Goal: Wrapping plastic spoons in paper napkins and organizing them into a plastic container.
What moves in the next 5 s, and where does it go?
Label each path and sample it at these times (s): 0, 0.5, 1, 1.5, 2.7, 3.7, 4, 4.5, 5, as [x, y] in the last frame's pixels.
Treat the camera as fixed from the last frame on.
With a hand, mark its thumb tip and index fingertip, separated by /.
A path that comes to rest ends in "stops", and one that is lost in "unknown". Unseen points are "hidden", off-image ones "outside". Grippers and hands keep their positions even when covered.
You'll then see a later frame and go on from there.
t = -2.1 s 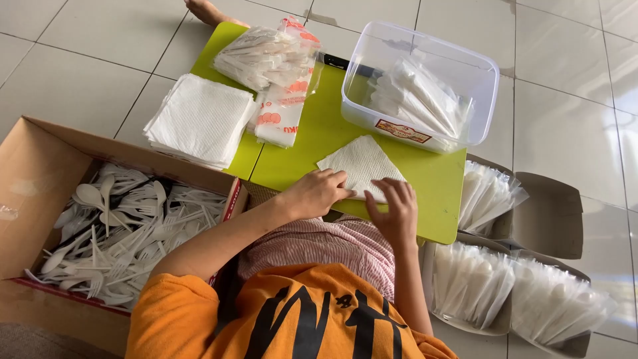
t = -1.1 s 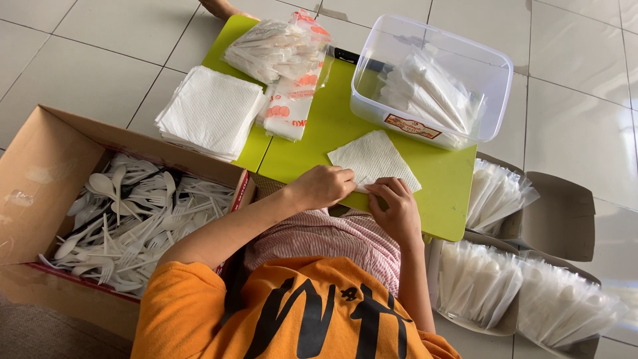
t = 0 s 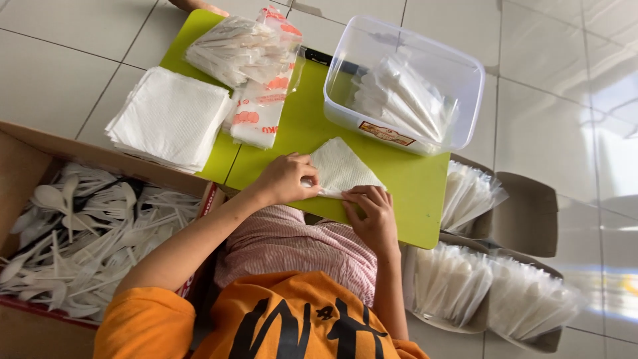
white paper napkin with plastic cutlery: [342, 173] [346, 168] [342, 168] [346, 165] [350, 160] [366, 196] stops
left hand: [316, 187]/[311, 186] [322, 187]/[325, 182] [318, 168]/[323, 165] [315, 175]/[323, 162] [311, 158]/[321, 145] [320, 182]/[332, 165] [323, 170]/[327, 167] [331, 191]/[337, 158] [335, 178]/[344, 174]
right hand: [343, 203]/[344, 197] [353, 198]/[347, 189] [354, 195]/[351, 192] [370, 189]/[365, 184] [375, 186]/[374, 174] [394, 197]/[397, 189] [388, 199]/[393, 192] [388, 196]/[394, 191] [396, 197]/[400, 194]

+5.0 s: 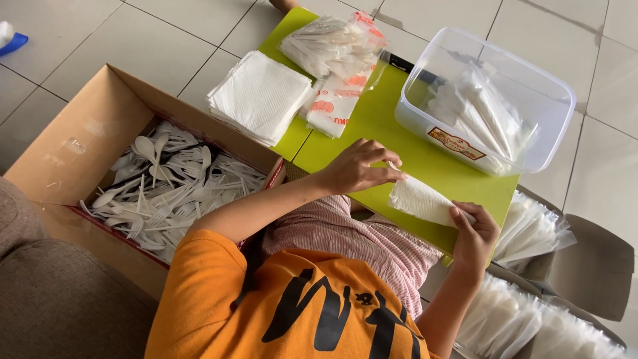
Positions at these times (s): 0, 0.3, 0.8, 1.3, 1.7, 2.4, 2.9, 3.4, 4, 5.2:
white paper napkin with plastic cutlery: [424, 201] [421, 206] [422, 201] [421, 195] [420, 189] [411, 182] [415, 184] [408, 181] [407, 183] [506, 167]
left hand: [395, 178]/[405, 175] [393, 196]/[408, 178] [386, 198]/[403, 187] [385, 174]/[395, 160] [384, 169]/[395, 153] [385, 156]/[389, 146] [388, 164]/[392, 155] [389, 156]/[381, 161] [382, 158]/[385, 172] [327, 128]/[333, 123]
right hand: [452, 209]/[456, 207] [450, 212]/[454, 209] [449, 210]/[455, 205] [443, 210]/[452, 205] [440, 208]/[449, 202] [429, 205]/[437, 199] [439, 207]/[445, 203] [437, 210]/[440, 197] [433, 207]/[439, 196] [467, 210]/[472, 201]

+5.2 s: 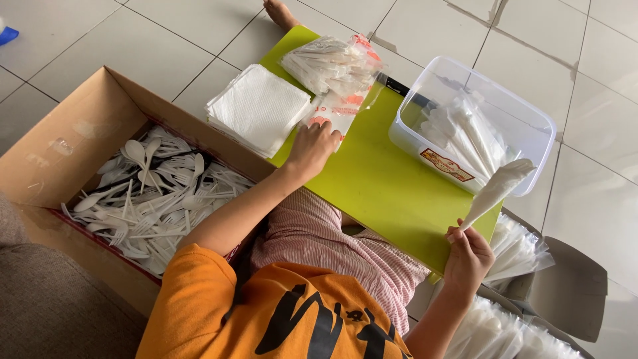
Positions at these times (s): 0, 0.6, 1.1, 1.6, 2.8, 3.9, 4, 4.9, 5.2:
white paper napkin with plastic cutlery: [495, 190] [498, 192] [501, 213] [467, 200] [469, 207] [478, 221] [480, 223] [464, 214] [467, 216]
clear plastic sleeve: [334, 118] [332, 121] [370, 291] [366, 237] [374, 221] [378, 236] [378, 233] [366, 233] [371, 239]
left hand: [324, 143]/[330, 139] [324, 145]/[325, 142] [386, 241]/[391, 251] [401, 216]/[397, 210] [410, 209]/[409, 205] [399, 215]/[410, 213] [387, 213]/[400, 207] [396, 207]/[396, 196] [393, 213]/[393, 213]
right hand: [458, 231]/[463, 222] [458, 233]/[464, 227] [440, 214]/[448, 215] [411, 201]/[416, 205] [422, 210]/[427, 199] [439, 219]/[444, 214] [439, 218]/[447, 212] [413, 212]/[424, 206] [415, 213]/[429, 209]

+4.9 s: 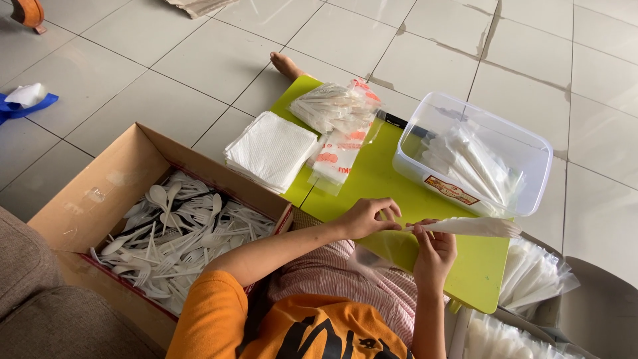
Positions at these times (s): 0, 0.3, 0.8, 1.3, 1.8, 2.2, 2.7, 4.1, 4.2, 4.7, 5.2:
white paper napkin with plastic cutlery: [469, 227] [472, 229] [462, 227] [457, 231] [460, 224] [460, 218] [449, 217] [388, 233] [383, 234] [372, 241] [373, 216]
clear plastic sleeve: [376, 253] [381, 259] [381, 263] [378, 262] [378, 258] [384, 259] [382, 254] [376, 251] [374, 251] [374, 250] [383, 224]
left hand: [403, 225]/[401, 215] [400, 231]/[400, 231] [399, 238]/[389, 232] [397, 237]/[387, 232] [398, 234]/[397, 228] [400, 236]/[402, 226] [399, 232]/[400, 225] [393, 244]/[394, 230] [393, 240]/[394, 226] [391, 221]/[396, 206] [374, 184]/[373, 180]
right hand: [419, 229]/[429, 222] [422, 230]/[435, 225] [409, 235]/[419, 228] [405, 238]/[415, 229] [408, 234]/[416, 225] [409, 230]/[418, 222] [422, 228]/[425, 224] [423, 223]/[423, 214] [416, 223]/[414, 214] [398, 226]/[394, 214] [380, 232]/[383, 230]

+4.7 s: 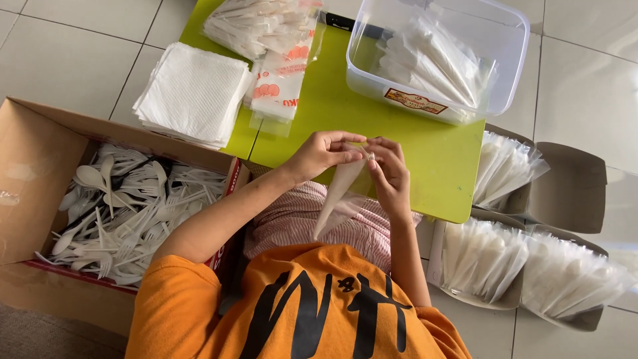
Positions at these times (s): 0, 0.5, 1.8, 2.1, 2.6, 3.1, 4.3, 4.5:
white paper napkin with plastic cutlery: [340, 185] [338, 157] [431, 57] [425, 59] [427, 55] [447, 59] hidden hidden
clear plastic sleeve: [344, 194] [350, 163] [434, 60] [429, 62] [430, 58] [451, 61] hidden hidden
white plastic spoon: [108, 178] [108, 178] [108, 178] [108, 178] [108, 178] hidden [145, 157] [137, 157]
white plastic spoon: [101, 184] [101, 184] [101, 184] [101, 184] [101, 184] hidden [158, 163] [152, 166]
left hand: [359, 157]/[363, 137] [334, 117]/[332, 112] [346, 189]/[352, 180] [348, 189]/[354, 180] [347, 192]/[354, 182] [111, 109]/[107, 100] [169, 184]/[162, 181] [151, 184]/[151, 182]
right hand: [368, 161]/[362, 148] [352, 169]/[354, 166] [450, 64]/[448, 59] [435, 87]/[438, 74] [416, 76]/[442, 79] [277, 56]/outside [190, 173]/[184, 178] [178, 174]/[172, 177]

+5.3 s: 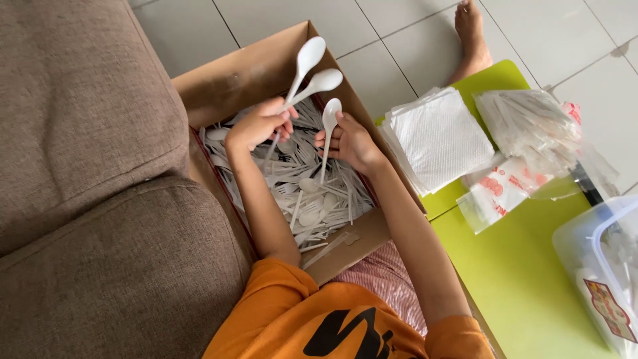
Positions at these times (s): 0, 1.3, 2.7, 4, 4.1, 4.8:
white plastic spoon: [297, 80] [333, 152] hidden hidden hidden hidden
white plastic spoon: [306, 93] [278, 127] hidden hidden hidden hidden
white plastic spoon: [328, 135] [324, 153] [323, 130] [323, 140] [323, 138] [344, 101]
black plastic fork: hidden [261, 134] [269, 97] [295, 148] stops
white plastic fork: hidden hidden hidden [294, 104] [291, 105] [309, 117]
left hand: [287, 111]/[294, 113] [259, 128]/[248, 122] [267, 102]/[265, 99] [298, 109]/[292, 106] [295, 109]/[292, 108] [319, 107]/[315, 95]
right hand: [340, 111]/[334, 112] [328, 142]/[330, 153] [330, 137]/[328, 123] [329, 143]/[324, 132] [329, 144]/[324, 129] [339, 106]/[343, 112]

